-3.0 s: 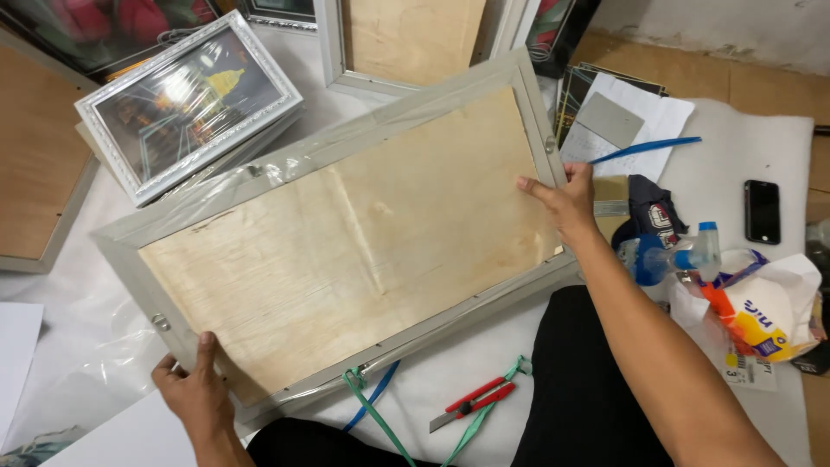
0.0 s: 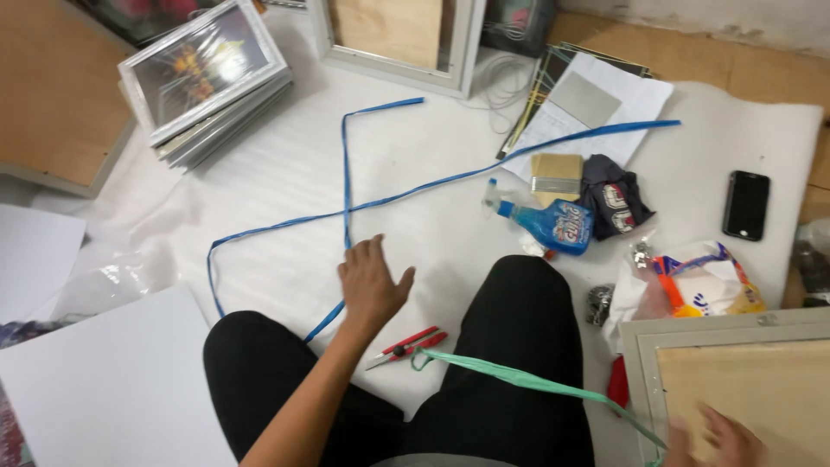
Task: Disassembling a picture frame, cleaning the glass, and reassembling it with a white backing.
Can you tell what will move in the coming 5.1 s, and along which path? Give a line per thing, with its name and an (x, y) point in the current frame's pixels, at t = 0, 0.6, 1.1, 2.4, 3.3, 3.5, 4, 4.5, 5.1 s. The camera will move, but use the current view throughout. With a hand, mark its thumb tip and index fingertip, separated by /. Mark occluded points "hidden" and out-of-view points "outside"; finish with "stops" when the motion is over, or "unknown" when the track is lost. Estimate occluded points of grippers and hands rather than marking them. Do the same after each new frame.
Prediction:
blue plastic straps: (350, 208) (320, 203) (232, 138) (708, 128) stops
blue glass cleaner spray bottle: (551, 223) (531, 199) (699, 261) (740, 289) stops
white picture frame with glass: (392, 39) (392, 39) (392, 39) (392, 39) outside outside outside (371, 183) (428, 230)
left hand: (411, 269)/(379, 236) (309, 255)/(310, 255) (163, 101)/(169, 95) (379, 160)/(355, 150) outside outside (286, 72)/(269, 86) (361, 283)/(362, 292) (419, 318)/(413, 312)
right hand: (676, 428)/(701, 412) (535, 215)/(545, 197) (678, 263)/(696, 255) (726, 49)/(753, 23) outside outside outside (358, 115)/(336, 70) (392, 160)/(375, 135)

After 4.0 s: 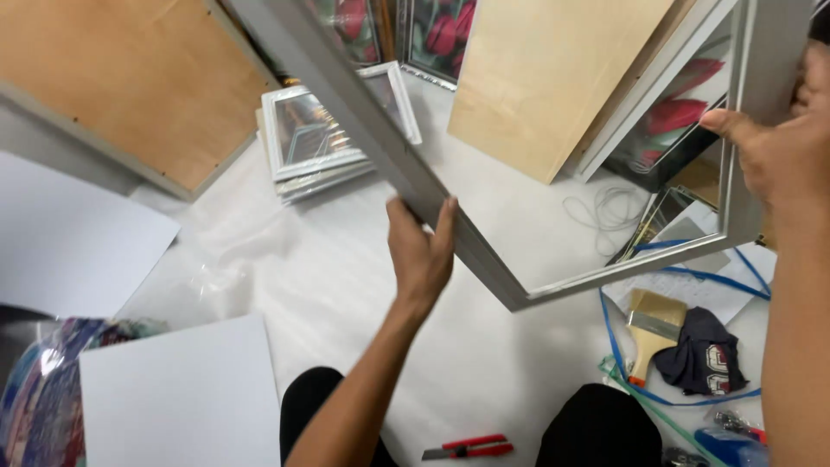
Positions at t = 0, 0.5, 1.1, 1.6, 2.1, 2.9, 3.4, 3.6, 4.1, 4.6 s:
green plastic strap: (655, 409) (655, 409) (655, 409) (655, 409) (655, 409) outside outside stops
white picture frame with glass: (558, 117) (428, 278) (460, 325) (435, 317) (426, 314) (435, 303) stops
white wiping tissue: hidden hidden hidden hidden hidden hidden hidden outside outside (543, 339)
left hand: (453, 202)/(425, 200) (430, 381)/(424, 387) (473, 430)/(464, 418) (450, 405)/(443, 402) (441, 396)/(439, 406) (439, 400)/(445, 408) (440, 384)/(432, 387) (430, 402)/(423, 404) (455, 421)/(444, 412) (372, 294)/(365, 289)
right hand: (709, 123)/(780, 42) (470, 222)/(461, 177) (476, 258)/(464, 229) (464, 254)/(457, 222) (697, 328)/(687, 322) outside outside outside outside (487, 353)/(492, 323)

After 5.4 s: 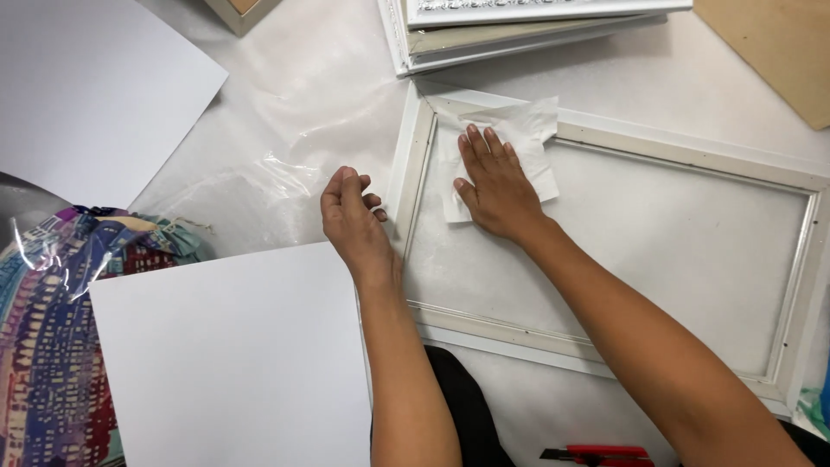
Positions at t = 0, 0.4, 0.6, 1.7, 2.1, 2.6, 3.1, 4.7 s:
white wiping tissue: (503, 156) (511, 174) (507, 229) (609, 287) (553, 295) (691, 259) (497, 201) outside
white backing sheet: (233, 363) (233, 363) (233, 363) (233, 363) (233, 363) (233, 363) (233, 363) (174, 465)
left hand: (350, 169)/(346, 170) (387, 163)/(378, 163) (437, 165)/(425, 164) (503, 172)/(485, 172) (507, 174)/(489, 174) (403, 168)/(386, 158) (354, 171)/(338, 166) outside
right hand: (456, 191)/(460, 149) (471, 204)/(471, 165) (462, 262)/(458, 219) (570, 313)/(578, 273) (486, 309)/(491, 278) (625, 251)/(660, 233) (468, 237)/(455, 207) outside

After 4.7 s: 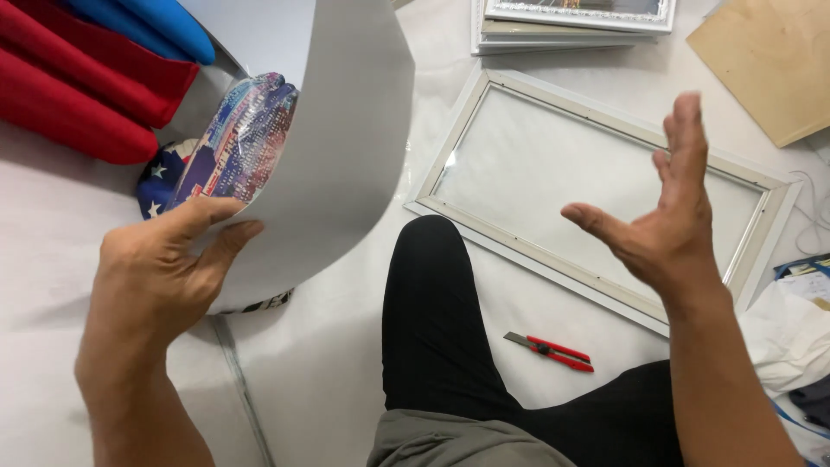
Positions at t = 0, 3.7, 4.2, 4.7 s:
white backing sheet: (331, 156) outside (671, 216) (640, 231)
left hand: (254, 233)/(239, 208) (815, 315)/(790, 316) (551, 145)/(543, 139) (491, 153)/(480, 148)

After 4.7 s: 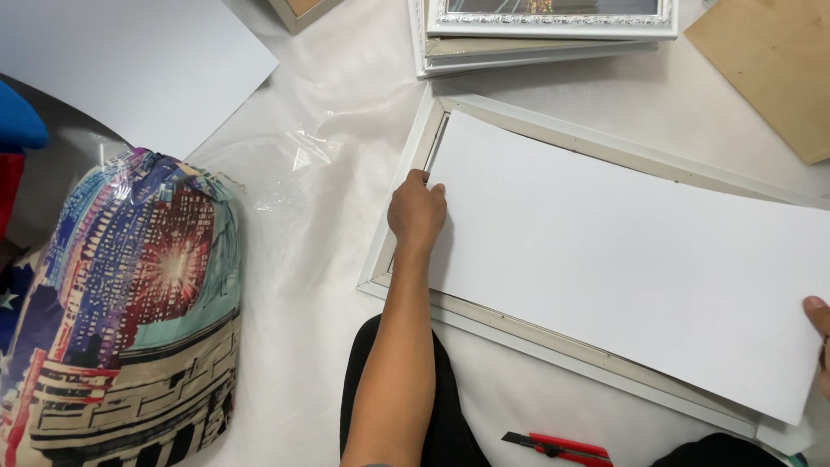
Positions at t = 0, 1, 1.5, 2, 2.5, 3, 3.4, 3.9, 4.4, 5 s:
white picture frame with glass: (603, 266) (582, 244) (601, 270) (597, 270) (586, 268) (586, 268) (594, 272) (593, 272) (590, 266) (592, 232)
white backing sheet: (622, 259) (559, 243) (592, 269) (592, 269) (576, 267) (580, 267) (592, 272) (591, 272) (588, 266) (592, 232)
left hand: (437, 189)/(424, 181) (436, 191)/(405, 172) (419, 212)/(385, 198) (423, 222)/(387, 204) (436, 225)/(395, 207) (426, 205)/(391, 207) (418, 223)/(390, 208) (416, 229)/(394, 210) (428, 234)/(398, 209) outside
right hand: (819, 305)/(815, 312) (751, 320)/(794, 315) (762, 330)/(794, 333) (759, 335)/(799, 331) (779, 340)/(822, 342) (760, 348)/(801, 340) (754, 346)/(802, 337) (756, 345)/(804, 336) (771, 346)/(813, 337) outside

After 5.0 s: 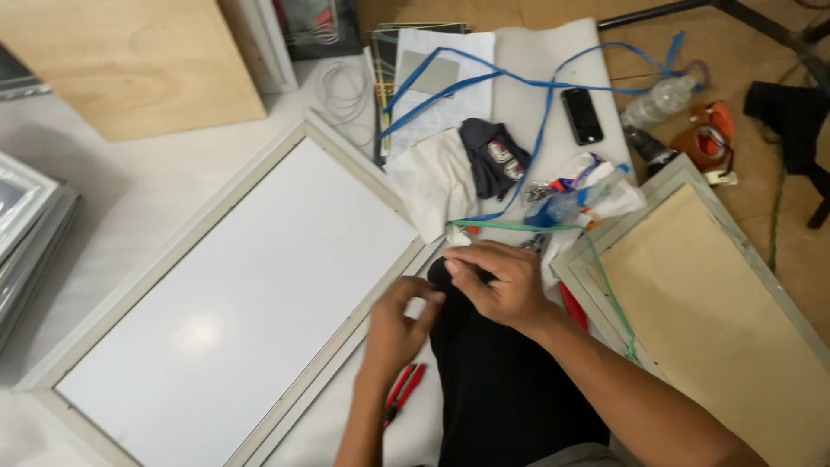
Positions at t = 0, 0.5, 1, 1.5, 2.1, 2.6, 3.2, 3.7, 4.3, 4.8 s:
orange tape dispenser with brown tape: (704, 137) (704, 137) (729, 143) outside (565, 278) (370, 350) (340, 361) (333, 358) (323, 353) (326, 351)
left hand: (443, 298)/(435, 299) (637, 287)/(634, 288) (632, 287)/(632, 287) (628, 301)/(624, 299) (478, 293)/(539, 264) (267, 381)/(361, 328) (262, 368)/(276, 361) (237, 363)/(250, 362) (247, 359)/(255, 356) (252, 361)/(266, 350)
right hand: (447, 265)/(442, 253) (741, 162)/(738, 159) (742, 160)/(760, 172) outside (614, 293)/(624, 282) (386, 374)/(379, 318) (371, 382)/(352, 331) (364, 374)/(342, 330) (340, 373)/(315, 330) (341, 374)/(315, 329)

